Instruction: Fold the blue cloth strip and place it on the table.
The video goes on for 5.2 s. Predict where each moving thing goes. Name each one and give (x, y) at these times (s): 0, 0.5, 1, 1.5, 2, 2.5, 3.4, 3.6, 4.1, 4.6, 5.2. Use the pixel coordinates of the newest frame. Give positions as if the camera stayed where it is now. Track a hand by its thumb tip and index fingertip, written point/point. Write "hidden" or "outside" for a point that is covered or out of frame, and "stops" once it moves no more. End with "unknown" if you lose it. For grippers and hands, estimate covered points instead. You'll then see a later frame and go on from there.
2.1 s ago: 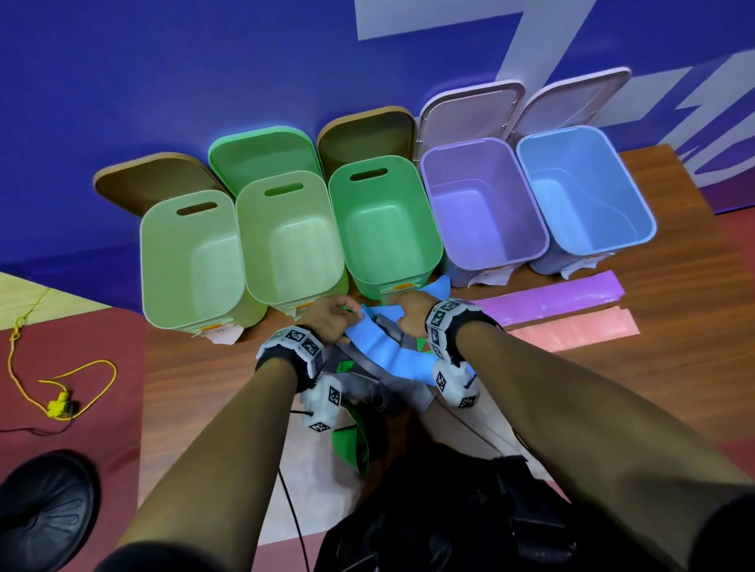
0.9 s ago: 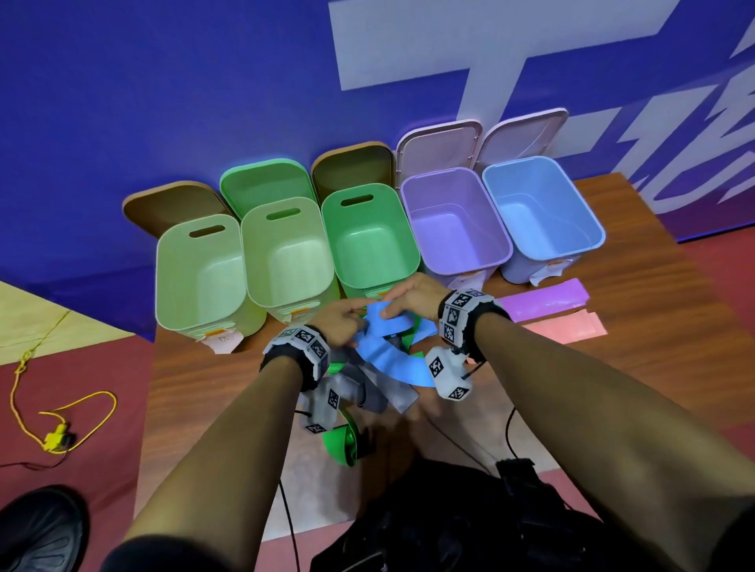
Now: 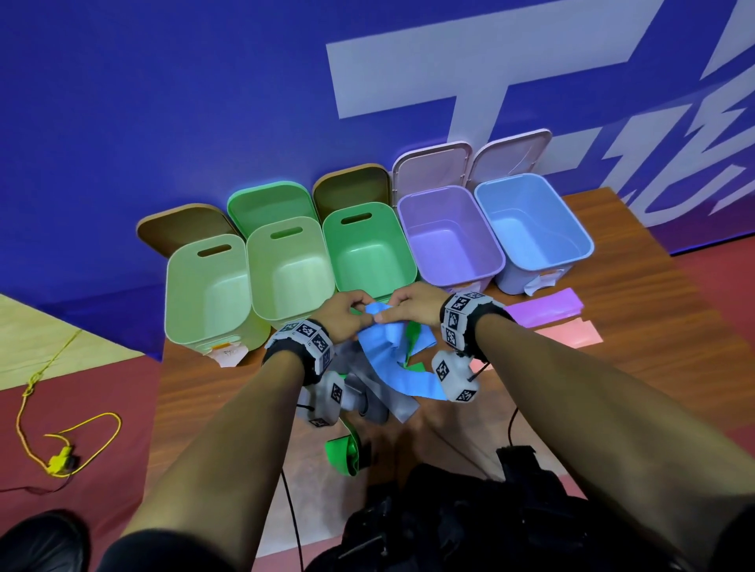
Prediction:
blue cloth strip: (387, 347) (388, 346) (392, 343) (395, 341) (395, 341) (393, 353) (407, 347) stops
left hand: (375, 318)/(376, 312) (367, 322)/(375, 306) (369, 317)/(380, 309) (376, 313)/(381, 302) (372, 316)/(372, 311) (366, 329)/(365, 317) (387, 318)/(390, 310) stops
right hand: (375, 318)/(393, 318) (398, 312)/(380, 307) (395, 316)/(403, 317) (394, 303)/(387, 296) (410, 311)/(386, 302) (380, 317)/(398, 322) (408, 323)/(400, 319) (407, 322)/(401, 314) (408, 316)/(413, 299) (406, 322)/(409, 310) (404, 320)/(404, 310)

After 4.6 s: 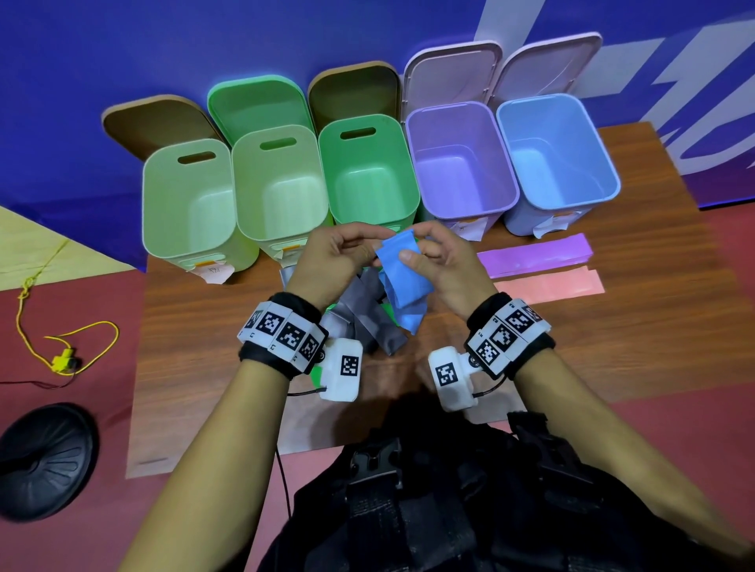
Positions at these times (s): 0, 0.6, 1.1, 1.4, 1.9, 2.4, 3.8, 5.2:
blue cloth strip: (405, 277) (403, 278) (404, 277) (402, 274) (406, 238) (417, 244) (451, 227) (483, 206)
left hand: (378, 246)/(389, 231) (377, 246)/(387, 232) (387, 251)/(390, 235) (384, 239)/(391, 225) (414, 262)/(415, 253) (417, 280)/(418, 260) (405, 300)/(402, 304) (420, 275)/(420, 263)
right hand: (402, 254)/(406, 240) (400, 251)/(401, 240) (400, 249)/(402, 243) (401, 242)/(407, 239) (422, 200)/(428, 201) (443, 186)/(446, 189) (487, 163)/(494, 168) (494, 181)/(500, 187)

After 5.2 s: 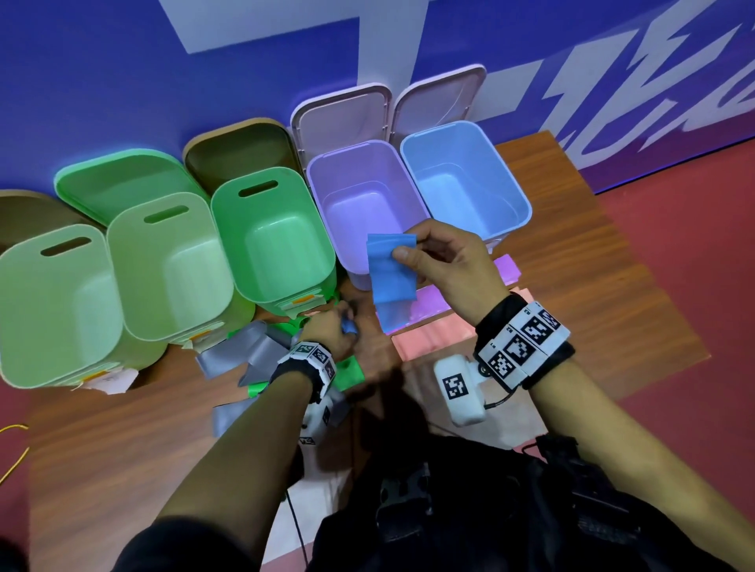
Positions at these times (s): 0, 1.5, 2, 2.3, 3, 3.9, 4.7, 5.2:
blue cloth strip: (392, 278) (309, 344) (303, 345) (312, 344) (321, 341) (308, 345) (304, 344) (312, 344)
left hand: (353, 331)/(351, 317) (259, 315)/(286, 306) (276, 330)/(286, 299) (283, 304)/(293, 305) (301, 328)/(311, 313) (288, 291)/(273, 322) (277, 315)/(269, 307) (271, 292)/(263, 321)
right hand: (397, 250)/(405, 256) (305, 313)/(319, 320) (298, 311)/(317, 316) (307, 313)/(321, 320) (312, 309)/(328, 319) (308, 316)/(318, 324) (307, 309)/(329, 317) (314, 309)/(322, 312)

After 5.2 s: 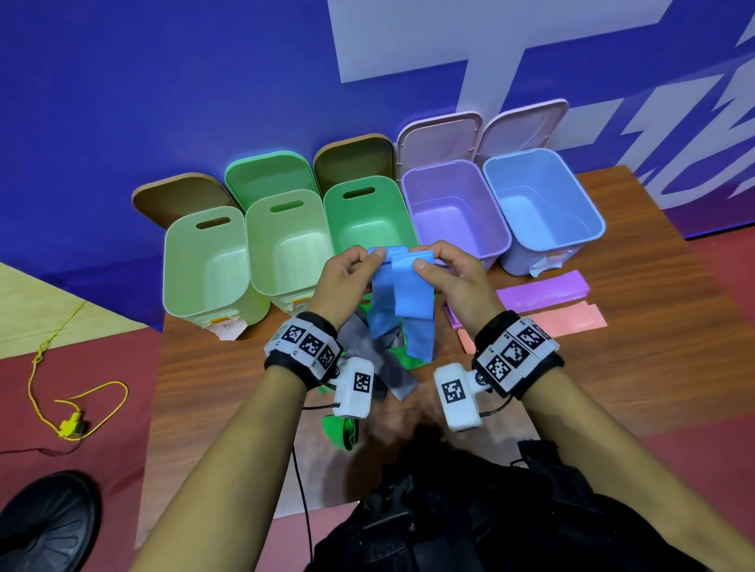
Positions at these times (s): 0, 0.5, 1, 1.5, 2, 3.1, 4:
blue cloth strip: (407, 296) (414, 295) (415, 294) (412, 301) (416, 293) (423, 296) (415, 301)
left hand: (381, 252)/(372, 273) (393, 270)/(388, 256) (393, 242)/(392, 269) (394, 246)/(396, 250) (399, 247)/(407, 240) (410, 256)/(416, 256) (422, 288)/(427, 268)
right hand: (415, 265)/(418, 271) (422, 257)/(430, 267) (424, 263)/(426, 273) (412, 274)/(411, 270) (415, 263)/(420, 256) (419, 265)/(430, 257) (423, 256)/(439, 250)

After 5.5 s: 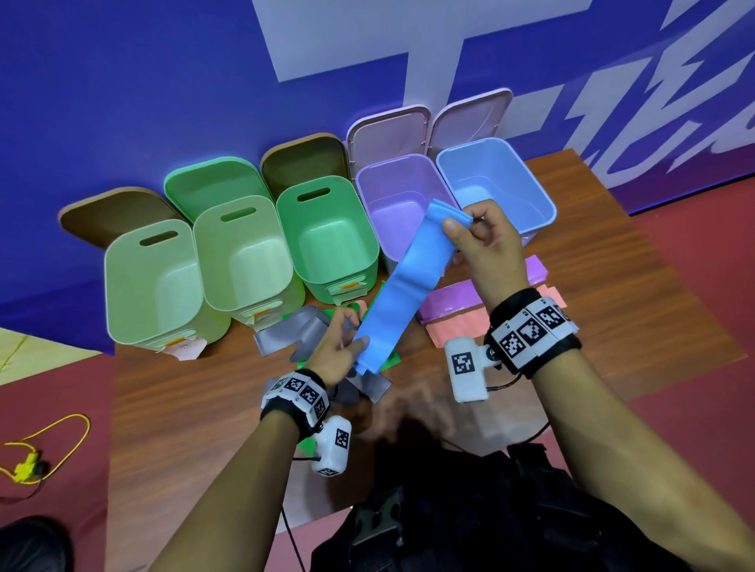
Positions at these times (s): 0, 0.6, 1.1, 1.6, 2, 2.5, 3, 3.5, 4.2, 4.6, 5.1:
blue cloth strip: (409, 284) (403, 294) (405, 307) (414, 308) (448, 329) (495, 340) (500, 346) (505, 348) (503, 347) stops
left hand: (366, 339)/(357, 329) (368, 362)/(357, 349) (358, 363)/(348, 353) (358, 364)/(354, 362) (380, 357)/(381, 357) (430, 363)/(428, 354) (436, 363)/(430, 352) (445, 370)/(438, 360) (455, 359)/(453, 355) (450, 368)/(452, 362) (438, 358)/(442, 360)
right hand: (449, 224)/(463, 226) (440, 228)/(453, 232) (449, 246)/(461, 250) (470, 253)/(480, 259) (509, 282)/(520, 288) (561, 307)/(573, 311) (562, 318)/(571, 315) (568, 321)/(579, 319) (555, 320)/(556, 316) (546, 329)/(547, 318) (545, 319)/(539, 312)

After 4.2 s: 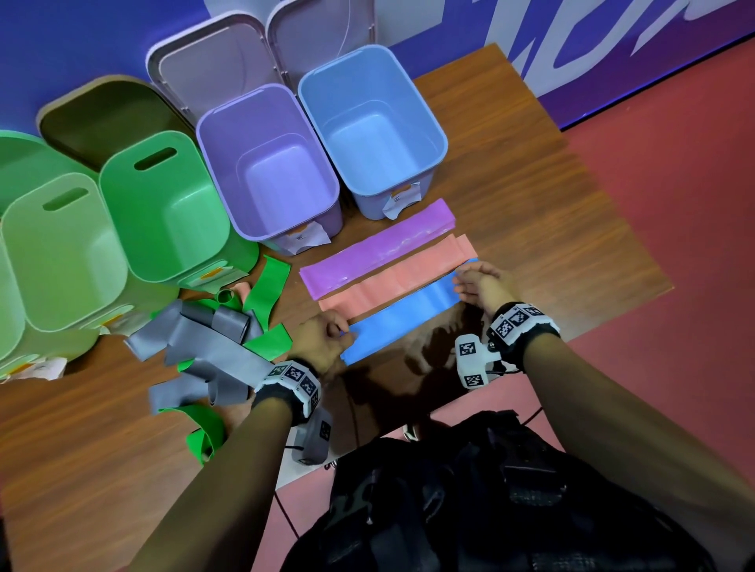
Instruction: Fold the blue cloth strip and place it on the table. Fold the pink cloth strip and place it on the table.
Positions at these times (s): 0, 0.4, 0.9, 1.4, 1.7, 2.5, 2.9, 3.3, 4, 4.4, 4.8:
blue cloth strip: (407, 314) (408, 314) (402, 315) (422, 304) stops
pink cloth strip: (241, 289) (241, 289) (241, 289) (241, 289) (241, 289) (241, 289) (241, 289) (239, 298) (237, 314) (210, 327) (196, 325)
green cloth strip: (265, 290) (265, 290) (265, 290) (265, 290) (265, 290) (265, 290) (265, 290) (264, 274) (248, 334) (229, 349) (224, 368)
left hand: (352, 336)/(346, 334) (350, 345)/(349, 340) (334, 338)/(335, 341) (245, 357)/(241, 362) (182, 384)/(180, 386) (186, 368)/(182, 366) (196, 349)/(193, 346) (201, 340)/(198, 338) (204, 340)/(200, 339) (209, 341)/(197, 305) (197, 335)/(195, 328)
right hand: (460, 277)/(459, 275) (455, 287)/(458, 273) (450, 277)/(443, 271) (311, 310)/(303, 309) (247, 340)/(241, 336) (249, 338)/(240, 334) (249, 311)/(244, 294) (245, 306)/(241, 297) (244, 323)/(235, 320) (225, 334)/(208, 323) (215, 325)/(211, 301)

